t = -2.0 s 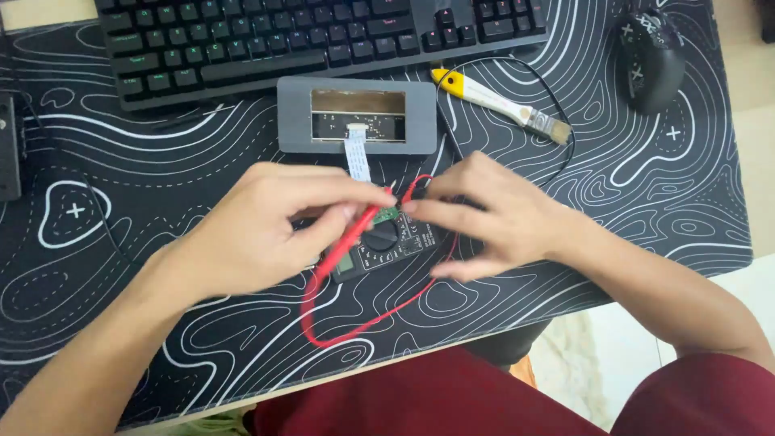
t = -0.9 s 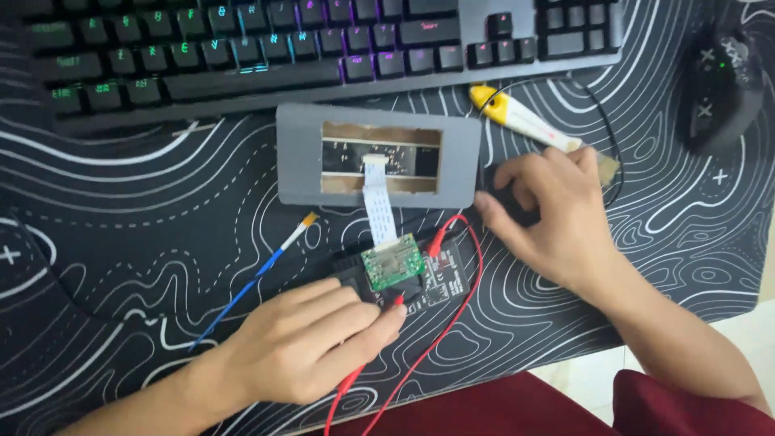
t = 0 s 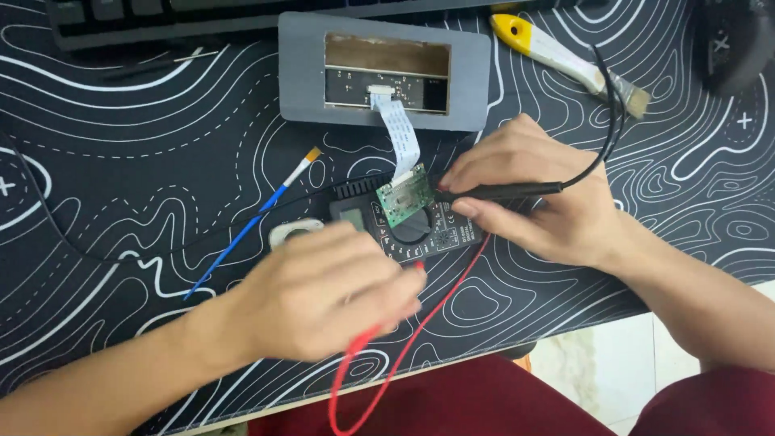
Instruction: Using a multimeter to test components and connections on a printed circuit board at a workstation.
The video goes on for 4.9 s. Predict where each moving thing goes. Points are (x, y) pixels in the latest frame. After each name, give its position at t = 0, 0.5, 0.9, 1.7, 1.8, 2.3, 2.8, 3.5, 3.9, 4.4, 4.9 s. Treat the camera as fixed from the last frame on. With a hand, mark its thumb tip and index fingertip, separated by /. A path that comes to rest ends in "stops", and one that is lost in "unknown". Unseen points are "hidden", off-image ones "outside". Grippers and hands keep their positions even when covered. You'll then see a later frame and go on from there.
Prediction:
red multimeter probe: (381, 317) (385, 311) (378, 294) (344, 237) (339, 236) (341, 225) (341, 227) (363, 235) (352, 235) (362, 239) (366, 243)
black multimeter probe: (509, 190) (504, 194) (487, 177) (508, 202) (510, 201) (512, 194) (510, 193) (534, 199) (674, 61) outside outside
left hand: (420, 296)/(414, 278) (423, 284)/(408, 269) (415, 267)/(394, 253) (381, 214)/(383, 200) (378, 212)/(382, 201) (357, 213)/(372, 203) (376, 212)/(389, 192) (390, 227)/(395, 203) (379, 223)/(385, 208) (378, 224)/(390, 212) (392, 236)/(397, 202)
right hand: (455, 209)/(455, 188) (445, 210)/(448, 187) (452, 192)/(457, 184) (454, 214)/(447, 195) (454, 215)/(447, 194) (456, 209)/(448, 190) (453, 206)/(449, 190) (478, 218)/(463, 195) outside (708, 25)/outside (707, 13)/outside

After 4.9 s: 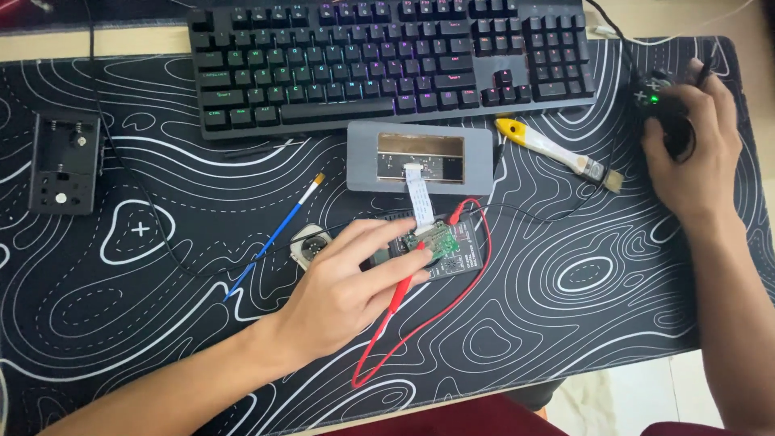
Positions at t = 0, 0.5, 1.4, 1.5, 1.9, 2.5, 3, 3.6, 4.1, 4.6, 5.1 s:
red multimeter probe: (404, 282) (399, 278) (395, 278) (395, 279) (394, 280) (400, 278) (415, 263) stops
black multimeter probe: (704, 73) (712, 63) (571, 161) (582, 157) (549, 158) (566, 221) (462, 251) (583, 210) (530, 254) (537, 248) (541, 238)
small green circuit board with ribbon cable: (438, 242) (440, 242) (444, 243) (443, 244) (441, 244) (447, 243) (459, 233) (467, 232) (465, 233) (466, 233) (469, 226)
yellow and white paintbrush: (557, 153) (557, 153) (544, 149) (553, 152) (526, 159) (528, 151) stops
left hand: (423, 279)/(428, 253) (421, 271)/(426, 251) (423, 264)/(425, 248) (422, 267)/(424, 249) (421, 266)/(425, 248) (428, 269)/(431, 248) (442, 251)/(447, 233) (442, 254)/(450, 236) (443, 256)/(450, 237) (443, 254)/(453, 235) (443, 245)/(456, 224)
right hand: (653, 124)/(668, 92) (655, 108)/(677, 80) (551, 166)/(557, 146) (554, 164)/(566, 144) (523, 157)/(536, 145) (533, 258)/(522, 235) (467, 290)/(473, 252) (535, 223)/(529, 213) (487, 257)/(484, 242) (497, 255)/(490, 235) (501, 246)/(497, 224)

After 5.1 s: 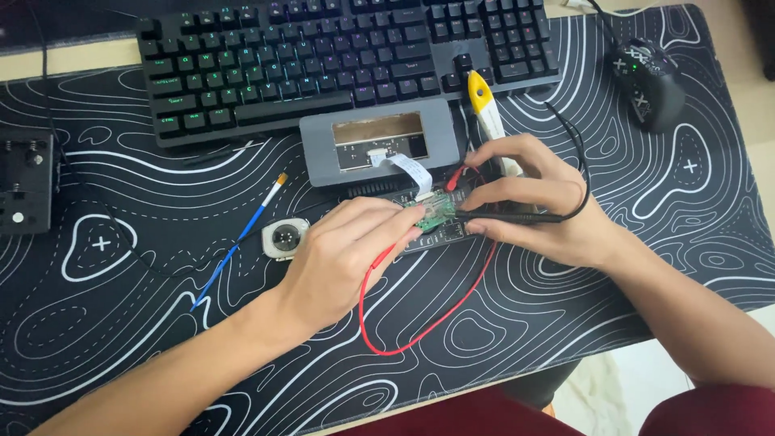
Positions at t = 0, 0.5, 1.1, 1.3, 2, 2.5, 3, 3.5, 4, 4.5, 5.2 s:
red multimeter probe: (386, 251) (384, 245) (362, 237) (393, 259) (386, 245) (385, 232) (390, 233) (388, 236) (385, 237) stops
black multimeter probe: (511, 217) (506, 219) (506, 220) (507, 219) (508, 223) (510, 212) (554, 183) (730, 65) (717, 57) stops
small round black part in white mount: (286, 237) (286, 237) (268, 205) (275, 206) stops
left hand: (412, 234)/(421, 209) (415, 242)/(427, 214) (394, 255)/(409, 232) (426, 269)/(435, 236) (418, 250)/(426, 221) (417, 236)/(428, 207) (414, 228)/(427, 208) stops
right hand: (472, 229)/(466, 207) (465, 225)/(461, 209) (464, 225)/(458, 207) (466, 225)/(459, 207) (466, 225)/(461, 208) (462, 215)/(464, 204) (503, 200)/(491, 186) (637, 100)/(670, 48) (646, 101)/(652, 49) (641, 104)/(650, 49) (629, 100)/(657, 52)

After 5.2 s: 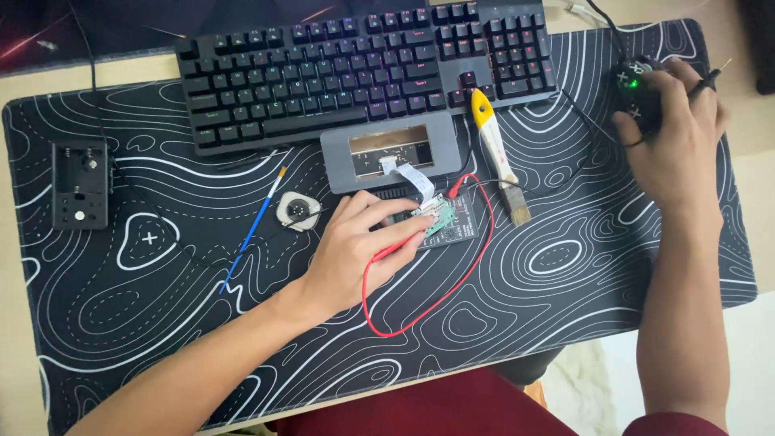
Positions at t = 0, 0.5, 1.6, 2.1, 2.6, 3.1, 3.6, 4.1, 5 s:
black multimeter probe: (700, 87) (708, 88) (688, 110) (511, 226) (501, 231) (496, 237) (495, 246) (499, 251) (501, 242)
right hand: (620, 119)/(648, 77) (638, 131)/(651, 82) (622, 120)/(644, 96) (474, 218)/(464, 210) (465, 228)/(459, 224) (456, 236)/(452, 231) (459, 243)/(454, 233) (459, 245)/(456, 238) (460, 237)/(460, 231)

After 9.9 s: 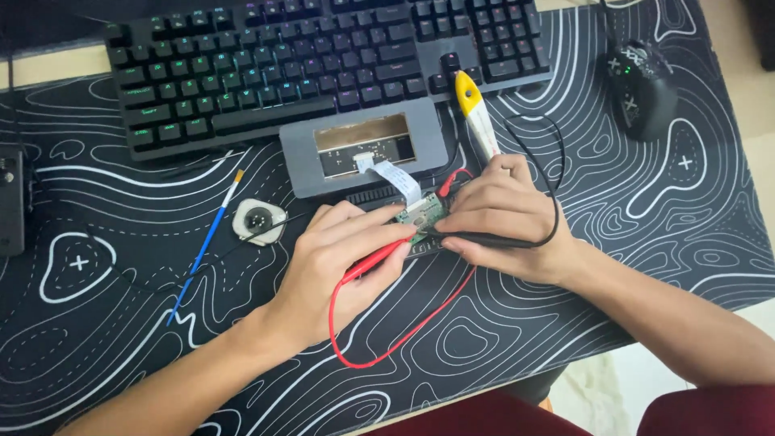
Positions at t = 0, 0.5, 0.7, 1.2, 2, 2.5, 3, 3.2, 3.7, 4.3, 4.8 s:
black multimeter probe: (487, 240) (489, 247) (491, 250) (487, 249) (492, 248) (487, 251) (495, 243) (502, 228) (529, 208) (518, 179) (509, 187)
right hand: (442, 244)/(437, 226) (443, 247)/(439, 232) (444, 246)/(438, 235) (442, 244)/(436, 235) (446, 241)/(442, 235) (444, 246)/(437, 237) (449, 240)/(442, 232) (453, 234)/(445, 227) (488, 207)/(479, 180) (487, 162)/(497, 147) (483, 164)/(479, 158)

